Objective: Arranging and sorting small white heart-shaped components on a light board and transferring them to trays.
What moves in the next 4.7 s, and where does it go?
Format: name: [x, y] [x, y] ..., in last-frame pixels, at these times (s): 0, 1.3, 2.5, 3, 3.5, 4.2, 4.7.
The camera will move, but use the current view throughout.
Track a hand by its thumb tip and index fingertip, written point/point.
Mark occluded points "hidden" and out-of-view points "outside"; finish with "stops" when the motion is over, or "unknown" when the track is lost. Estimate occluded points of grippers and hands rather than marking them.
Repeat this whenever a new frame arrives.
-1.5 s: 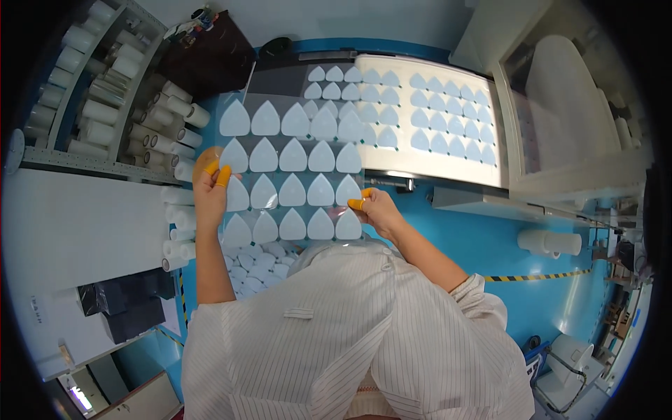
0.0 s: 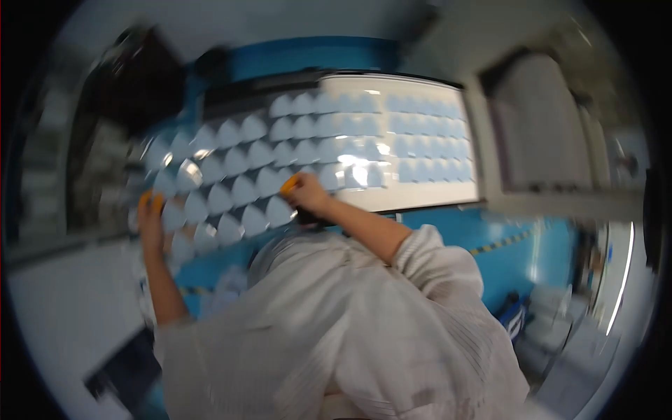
clear sheet of white heart-shaped pieces: [218, 187] [223, 170] [230, 170] [230, 166] [235, 162] [240, 155] [237, 146]
left hand: [159, 195]/[156, 189] [166, 166]/[166, 160] [178, 166]/[177, 161] [182, 166]/[178, 167] [184, 165]/[179, 166] [217, 261]/[204, 259] [201, 298]/[191, 295]
right hand: [289, 191]/[288, 187] [277, 174]/[284, 167] [284, 172]/[290, 164] [282, 175]/[291, 166] [284, 173]/[293, 164] [289, 168]/[283, 153] [297, 163]/[290, 151]

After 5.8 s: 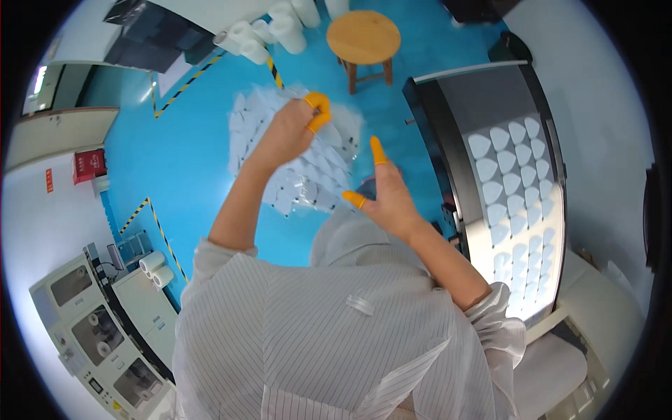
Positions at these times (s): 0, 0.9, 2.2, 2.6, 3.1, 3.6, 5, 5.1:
clear sheet of white heart-shaped pieces: [304, 157] [484, 114] [477, 86] [474, 88] [482, 94] [482, 92] [478, 85] [478, 85]
clear sheet of white heart-shaped pieces: hidden hidden hidden hidden hidden [294, 95] [293, 32] [294, 22]
clear sheet of white heart-shaped pieces: hidden hidden hidden hidden hidden hidden [286, 9] outside
left hand: [321, 117]/[322, 108] [401, 69]/[405, 60] [474, 40]/[471, 38] [467, 45]/[467, 41] [463, 61]/[465, 50] [320, 78]/[319, 69] [284, 10]/outside outside
right hand: [366, 181]/[372, 159] [520, 167]/[523, 155] [483, 144]/[482, 148] [487, 146]/[485, 150] [483, 146]/[486, 156] [488, 147]/[494, 153] [314, 36]/[313, 28] [318, 18]/[317, 9]

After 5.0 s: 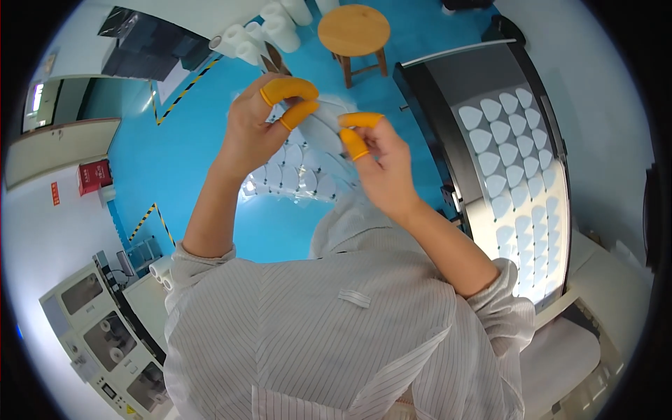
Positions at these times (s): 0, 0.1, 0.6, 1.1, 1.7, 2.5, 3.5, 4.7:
clear sheet of white heart-shaped pieces: [323, 142] [327, 138] [365, 158] [358, 157] [437, 144] [431, 123] [445, 63] [467, 60]
clear sheet of white heart-shaped pieces: [320, 142] [326, 138] [361, 156] [346, 144] [260, 101] [286, 114] [306, 93] [306, 93]
left hand: [308, 106]/[308, 89] [307, 97]/[303, 82] [319, 96]/[320, 80] [324, 85]/[329, 77] [189, 67]/[195, 60] [318, 141]/[311, 131] outside [450, 7]/[455, 6]
right hand: [348, 141]/[346, 126] [356, 126]/[353, 109] [393, 122]/[389, 100] [378, 148]/[394, 111] [341, 193]/[344, 172] [545, 180]/[570, 176] [464, 134]/[465, 129] [485, 120]/[489, 125]

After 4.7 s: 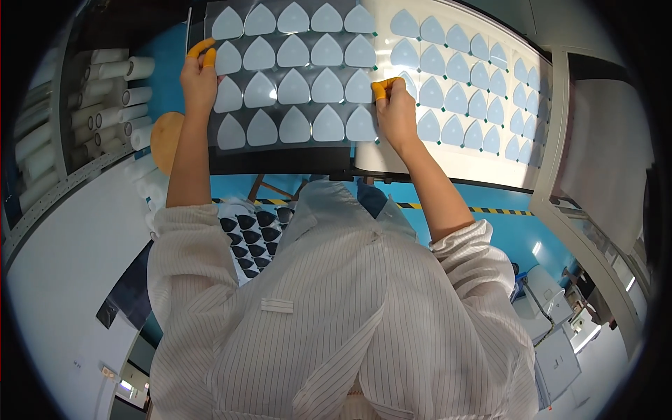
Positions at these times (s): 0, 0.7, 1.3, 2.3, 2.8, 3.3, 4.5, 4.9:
clear sheet of white heart-shaped pieces: [294, 76] [304, 85] [321, 78] [326, 57] [306, 69] stops
clear sheet of white heart-shaped pieces: [255, 239] [255, 239] hidden [224, 254] [223, 255] [171, 375] [169, 99] [179, 98]
left hand: [210, 61]/[209, 52] [224, 45]/[224, 38] [237, 44]/[233, 39] [226, 233]/[213, 234] [259, 222]/[250, 217] [173, 374]/[164, 343] [129, 82]/[130, 78] [141, 72]/[140, 77]
right hand: [381, 92]/[388, 89] [385, 86]/[393, 83] [388, 87]/[398, 83] [375, 75]/[375, 66] [279, 183]/[269, 172] [189, 312]/[180, 311] [234, 91]/[243, 94] [249, 91]/[260, 88]

